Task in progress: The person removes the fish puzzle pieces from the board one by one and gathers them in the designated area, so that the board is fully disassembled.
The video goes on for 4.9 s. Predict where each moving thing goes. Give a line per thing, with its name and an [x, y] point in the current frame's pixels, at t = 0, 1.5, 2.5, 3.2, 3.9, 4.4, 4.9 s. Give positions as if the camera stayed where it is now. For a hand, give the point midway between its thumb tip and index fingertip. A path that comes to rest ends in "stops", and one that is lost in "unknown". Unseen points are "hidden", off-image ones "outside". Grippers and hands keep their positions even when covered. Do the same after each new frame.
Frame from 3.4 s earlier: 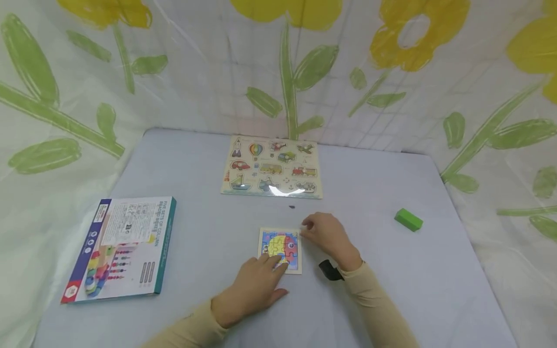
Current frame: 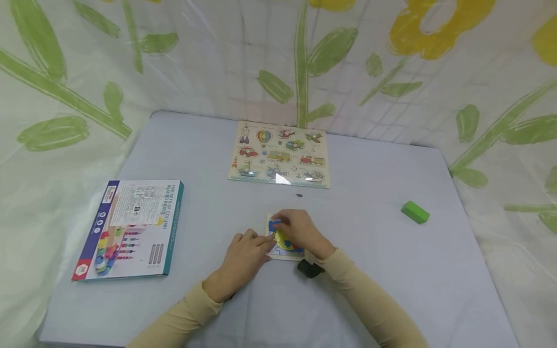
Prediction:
blue corner puzzle piece: [274, 225] [328, 228] stops
yellow, red and blue edge puzzle piece: [287, 227] [287, 227] [287, 224] [332, 214] [346, 231] [350, 234] [350, 234]
right hand: [269, 223] [283, 227] [283, 225] [330, 214] [347, 229] [302, 228] [295, 227]

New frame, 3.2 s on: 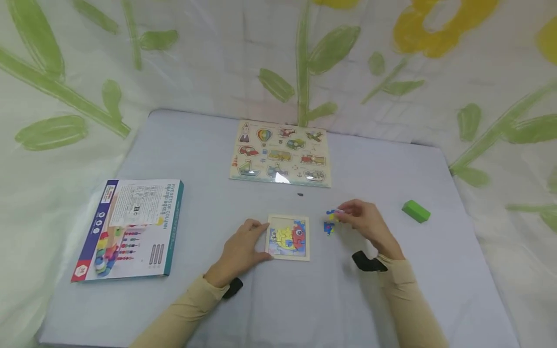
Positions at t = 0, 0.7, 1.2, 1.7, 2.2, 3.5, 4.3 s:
yellow, red and blue edge puzzle piece: [333, 214] [347, 231] stops
blue and red corner puzzle piece: [300, 227] [300, 227] [300, 227] [300, 227] [300, 227] [300, 230] [371, 230]
right hand: [331, 213] [348, 228] [303, 228] [296, 227] [296, 226] [293, 235] [368, 227]

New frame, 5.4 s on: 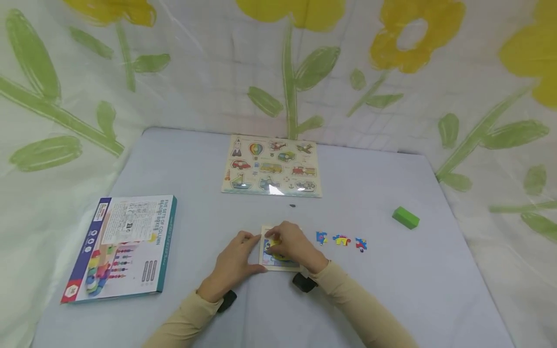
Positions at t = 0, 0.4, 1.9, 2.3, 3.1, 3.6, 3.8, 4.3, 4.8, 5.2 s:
blue and yellow fish-tail puzzle piece: [268, 247] [270, 246] [324, 260] stops
yellow fish-body puzzle piece: [281, 247] [281, 247] [281, 247] [281, 247] [281, 247] [281, 247] [281, 244] [282, 244] [330, 246] [346, 260]
right hand: [264, 246] [264, 248] [324, 260] [322, 255] [279, 246] [278, 245] [276, 248] [277, 244] [331, 246] [344, 259]

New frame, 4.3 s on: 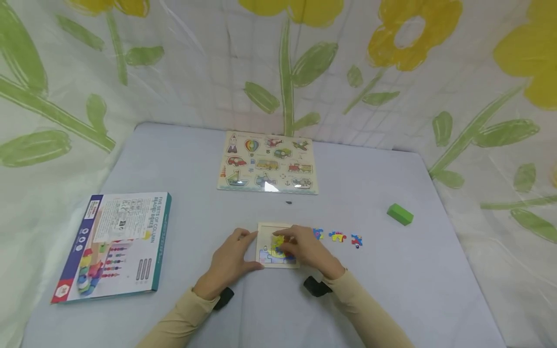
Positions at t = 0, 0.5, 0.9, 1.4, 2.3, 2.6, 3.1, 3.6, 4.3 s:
yellow fish-body puzzle piece: [278, 242] [326, 243] [341, 257] [340, 258] hidden hidden hidden hidden hidden
left hand: [255, 251] [256, 251] [256, 250] [256, 249] [256, 250] [256, 250] [256, 251] [264, 263] [282, 273]
right hand: [274, 241] [327, 243] [340, 256] [341, 252] [284, 247] stops

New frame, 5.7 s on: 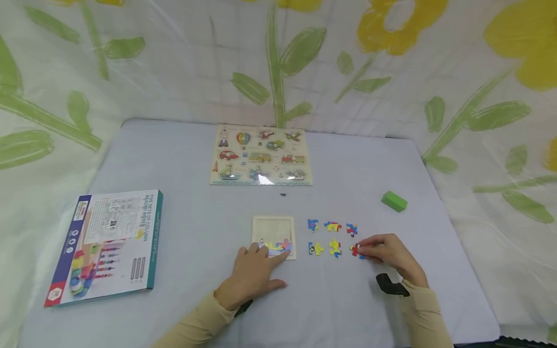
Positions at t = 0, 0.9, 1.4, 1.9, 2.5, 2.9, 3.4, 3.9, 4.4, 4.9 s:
light blue patterned corner puzzle piece: [263, 245] [263, 245] [263, 245] [261, 246] [261, 245] [265, 239] [321, 269] [316, 274] stops
left hand: [285, 271] [274, 272] [272, 274] [274, 273] [273, 272] [276, 270] [277, 269] [276, 269] [276, 271] [284, 274]
right hand: [356, 250] [277, 242] [259, 247] [260, 246] [256, 247] [262, 237] [318, 265] [312, 270] [300, 253] [269, 248]

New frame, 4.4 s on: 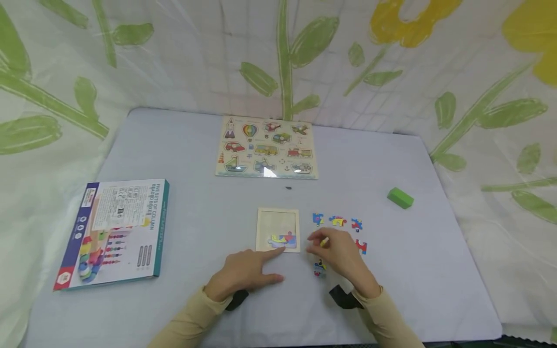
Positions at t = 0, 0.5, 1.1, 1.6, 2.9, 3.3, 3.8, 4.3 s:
blue and yellow fish-belly puzzle piece: [278, 241] [275, 241] [277, 231] [348, 264] hidden hidden hidden hidden
blue corner puzzle piece with red tab: [291, 241] [291, 241] [291, 241] [291, 241] [290, 241] [289, 237] [288, 240] [311, 231]
right hand: [304, 247] [273, 242] [278, 232] [347, 263] [285, 243] [284, 241] [285, 240] [308, 234]

